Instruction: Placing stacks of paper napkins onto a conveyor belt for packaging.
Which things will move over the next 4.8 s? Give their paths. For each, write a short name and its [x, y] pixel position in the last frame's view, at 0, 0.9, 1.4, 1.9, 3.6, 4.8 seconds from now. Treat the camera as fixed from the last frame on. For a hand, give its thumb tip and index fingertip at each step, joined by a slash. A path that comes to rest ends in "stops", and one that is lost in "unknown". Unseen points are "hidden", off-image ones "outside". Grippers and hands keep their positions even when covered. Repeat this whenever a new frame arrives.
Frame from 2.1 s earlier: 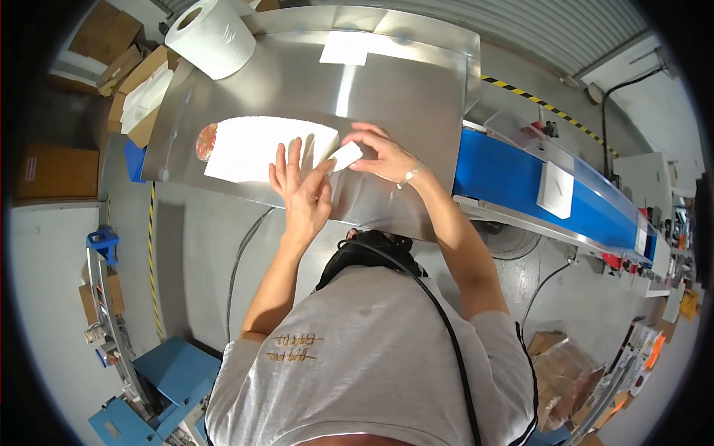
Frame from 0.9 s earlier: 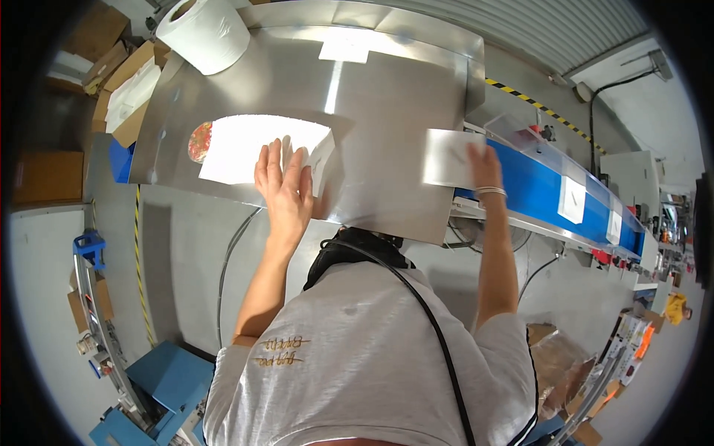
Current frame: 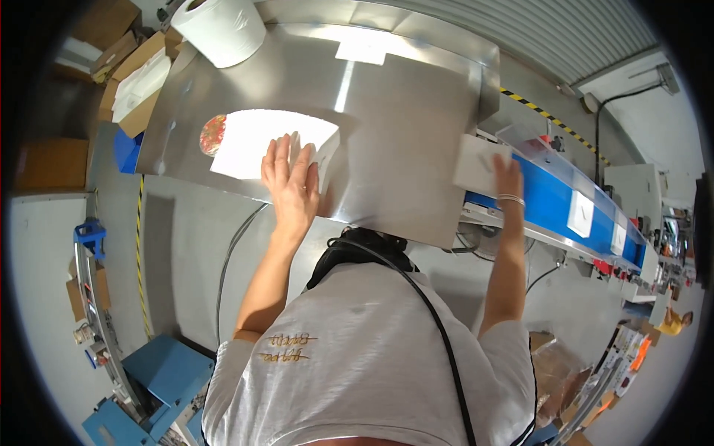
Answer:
white paper napkin stack: [482, 165] [611, 232] [611, 232] [611, 232] hidden hidden
white paper napkin stack: hidden [456, 159] [544, 190] [544, 190] [544, 190] hidden
white paper napkin stack: hidden hidden [309, 143] [487, 162] [613, 229] [613, 229]
white paper napkin stack: hidden hidden hidden hidden [451, 159] [640, 246]
left hand: [310, 169]/[310, 148] [298, 167]/[296, 145] [308, 170]/[307, 148] [288, 165]/[287, 145] [261, 160]/[259, 139] [259, 159]/[261, 141]
right hand: [491, 159]/[498, 159] [472, 150]/[478, 154] [342, 154]/[334, 126] [493, 161]/[503, 156] [471, 159]/[474, 151] [500, 155]/[518, 144]

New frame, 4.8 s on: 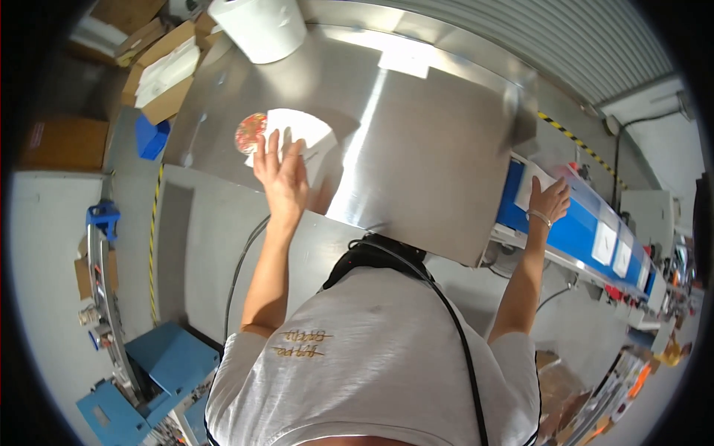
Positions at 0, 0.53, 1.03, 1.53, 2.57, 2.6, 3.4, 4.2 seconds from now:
white paper napkin stack: [534, 190] [587, 229] [587, 229] [587, 229] hidden hidden hidden hidden
white paper napkin stack: hidden [335, 141] [531, 200] [639, 275] [639, 275] [639, 275] [639, 275] hidden
white paper napkin stack: hidden hidden hidden hidden [522, 203] [521, 203] [564, 214] [630, 265]
bunch of white paper napkins: [295, 138] [292, 133] [398, 154] [471, 191] [452, 172] [451, 172] [497, 188] [554, 231]
left hand: [297, 161]/[301, 142] [309, 164]/[268, 128] [374, 172]/[368, 147] [441, 209]/[455, 190] [425, 194]/[439, 175] [424, 194]/[438, 176] [446, 195]/[469, 189] [544, 207]/[554, 201]
right hand: [529, 178]/[548, 169] [359, 146]/[359, 134] [537, 193]/[539, 190] [521, 207]/[535, 186] [532, 194]/[552, 182] [519, 194]/[536, 176] [569, 207]/[580, 208] [558, 219]/[546, 209]

